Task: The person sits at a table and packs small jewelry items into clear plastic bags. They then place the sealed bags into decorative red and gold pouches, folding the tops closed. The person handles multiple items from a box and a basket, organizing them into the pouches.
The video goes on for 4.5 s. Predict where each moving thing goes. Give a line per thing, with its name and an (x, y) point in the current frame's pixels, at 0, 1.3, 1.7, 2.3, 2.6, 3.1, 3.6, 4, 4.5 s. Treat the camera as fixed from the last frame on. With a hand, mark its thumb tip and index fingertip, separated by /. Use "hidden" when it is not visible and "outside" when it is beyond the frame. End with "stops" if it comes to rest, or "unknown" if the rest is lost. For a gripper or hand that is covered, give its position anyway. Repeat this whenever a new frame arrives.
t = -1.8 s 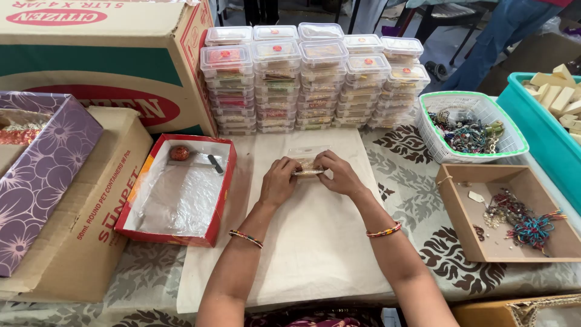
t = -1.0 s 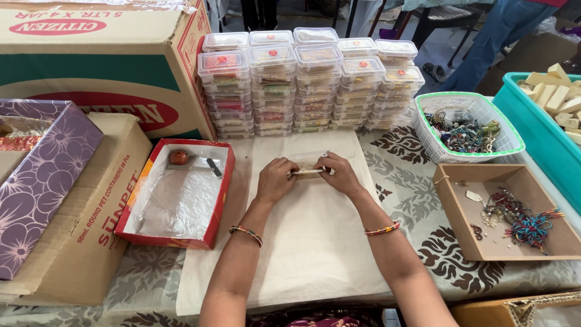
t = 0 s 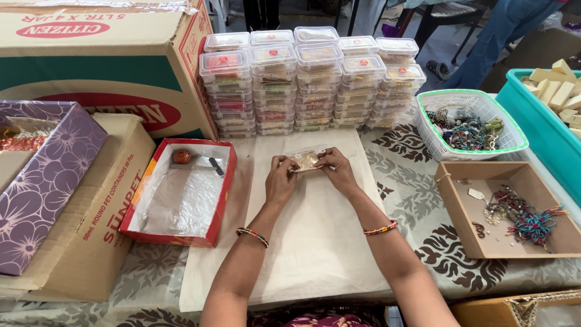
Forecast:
small wrapped jewelry packet: (307, 162) (309, 171) (310, 171) (312, 172) (315, 172) (312, 175) (311, 176) (316, 179) (313, 167)
left hand: (296, 174)/(295, 167) (299, 177)/(302, 163) (301, 180)/(301, 161) (299, 179)/(303, 169) (305, 180)/(302, 166) (313, 185)/(303, 167) (306, 176)/(304, 167) (310, 177)/(289, 146) (308, 175)/(301, 154)
right hand: (320, 168)/(315, 164) (318, 172)/(318, 166) (317, 178)/(316, 160) (320, 178)/(322, 172) (320, 180)/(321, 167) (320, 180)/(322, 170) (319, 179)/(322, 177) (323, 173)/(346, 133) (317, 174)/(320, 157)

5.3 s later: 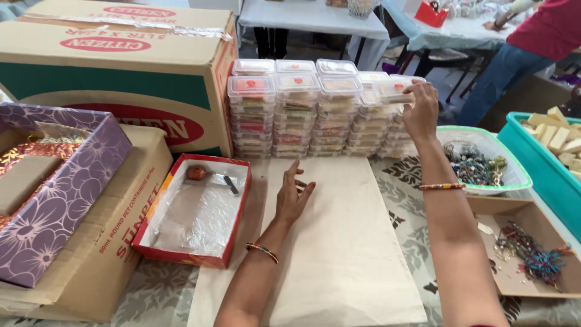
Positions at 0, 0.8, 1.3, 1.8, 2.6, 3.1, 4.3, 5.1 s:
clear plastic lidded container: (399, 90) (383, 91) stops
gold jewelry piece: (502, 250) (502, 250) (502, 250) (502, 250) (502, 250) (526, 194) (313, 182) (321, 188)
blue and red thread bundle: (542, 263) (542, 263) (521, 265) (524, 234) (513, 233) stops
left hand: (314, 184)/(297, 160) (312, 186)/(299, 165) (306, 187)/(296, 169) (307, 188)/(300, 173) (308, 190)/(304, 181) (310, 191)/(309, 184) (305, 185)/(307, 173) (313, 187)/(316, 190)
right hand: (406, 103)/(407, 91) (486, 224)/(482, 208) (511, 251)/(502, 237) (527, 223)/(535, 216) (494, 250)/(507, 252) (521, 172)/(521, 167) (315, 194)/(313, 187) (322, 187)/(317, 181)

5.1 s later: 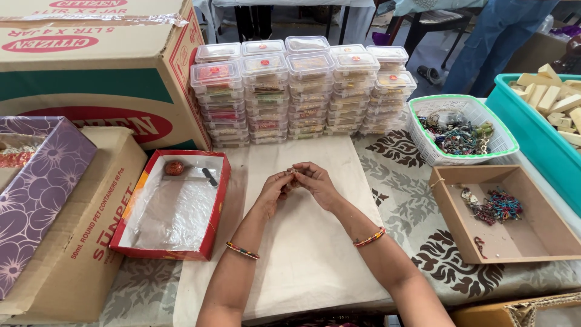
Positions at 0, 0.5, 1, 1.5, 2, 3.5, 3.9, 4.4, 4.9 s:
gold jewelry piece: (290, 177) (289, 179) (292, 186) (291, 185) (298, 178) (317, 164) (318, 162) (314, 163) (288, 181)
clear plastic bag: hidden hidden (173, 205) (175, 193) (217, 127) (284, 154) (282, 125) (271, 164) (277, 167)
left hand: (291, 174)/(295, 177) (287, 176)/(281, 173) (181, 219)/(180, 192) (179, 212)/(179, 208) (200, 140)/(202, 143) (290, 158)/(298, 145) (282, 137)/(279, 133) (282, 188)/(282, 186) (281, 187)/(283, 182)
right hand: (300, 173)/(294, 167) (294, 175)/(294, 172) (290, 180)/(290, 177) (290, 180)/(290, 177) (296, 174)/(296, 170) (318, 160)/(321, 156) (319, 157)/(321, 154) (314, 160)/(317, 156) (290, 181)/(290, 178)

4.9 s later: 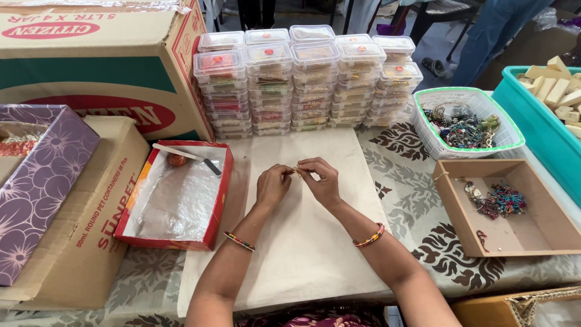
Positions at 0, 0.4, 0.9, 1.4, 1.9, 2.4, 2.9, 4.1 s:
gold jewelry piece: (297, 170) (299, 171) (303, 164) (309, 156) (314, 160) (300, 171) (297, 166) (273, 174)
clear plastic bag: (286, 156) (290, 157) (295, 154) (288, 142) (291, 148) (289, 156) stops
left hand: (289, 177)/(290, 171) (292, 187)/(303, 161) (288, 174)/(296, 157) (273, 157)/(249, 145) (279, 164)/(287, 148) (268, 164)/(260, 146) (264, 157)/(261, 150) (254, 153)/(270, 149)
right hand: (299, 170)/(299, 167) (301, 175)/(302, 170) (293, 182)/(295, 178) (306, 132)/(310, 131) (297, 129)/(298, 135) (311, 154)/(308, 155) (300, 159)/(300, 156) (299, 144)/(297, 139)

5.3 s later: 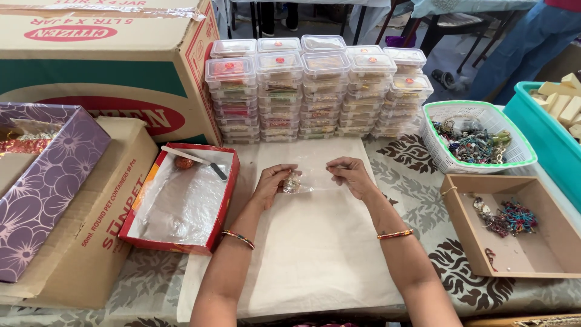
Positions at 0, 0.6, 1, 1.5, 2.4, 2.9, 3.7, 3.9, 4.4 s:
gold jewelry piece: (290, 184) (284, 176) (296, 173) (298, 176) (309, 187) (306, 177) (308, 184) stops
clear plastic bag: (310, 174) (311, 167) (319, 163) (318, 152) (310, 177) (310, 163) (306, 174) (306, 173) (304, 184)
left hand: (288, 170)/(297, 168) (285, 170)/(285, 162) (291, 171)/(290, 169) (296, 170)/(292, 166) (304, 179)/(304, 176) (293, 165)/(299, 173) (306, 176)/(302, 176) (305, 176)/(303, 177) (300, 180)/(299, 177)
right hand: (331, 169)/(329, 165) (339, 165)/(339, 159) (343, 157)/(346, 158) (330, 163)/(330, 160) (317, 177)/(312, 174) (318, 175)/(313, 173) (313, 175)/(308, 177) (314, 173)/(310, 179) (316, 178)/(307, 173)

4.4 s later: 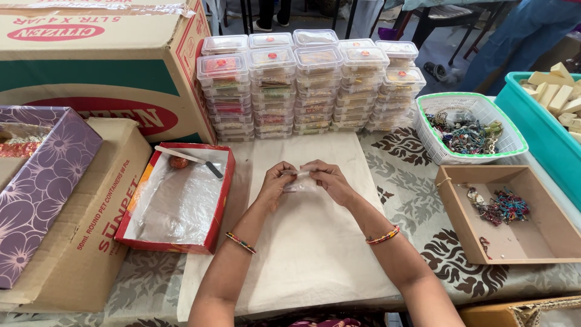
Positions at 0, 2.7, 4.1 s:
gold jewelry piece: (300, 182) (314, 167) hidden
clear plastic bag: (300, 180) (313, 165) (306, 182)
red and gold pouch: hidden outside (277, 168)
left hand: (296, 176)/(295, 173) outside (288, 175)/(288, 170)
right hand: (312, 174)/(303, 169) (317, 163)/(318, 158) (310, 182)/(315, 175)

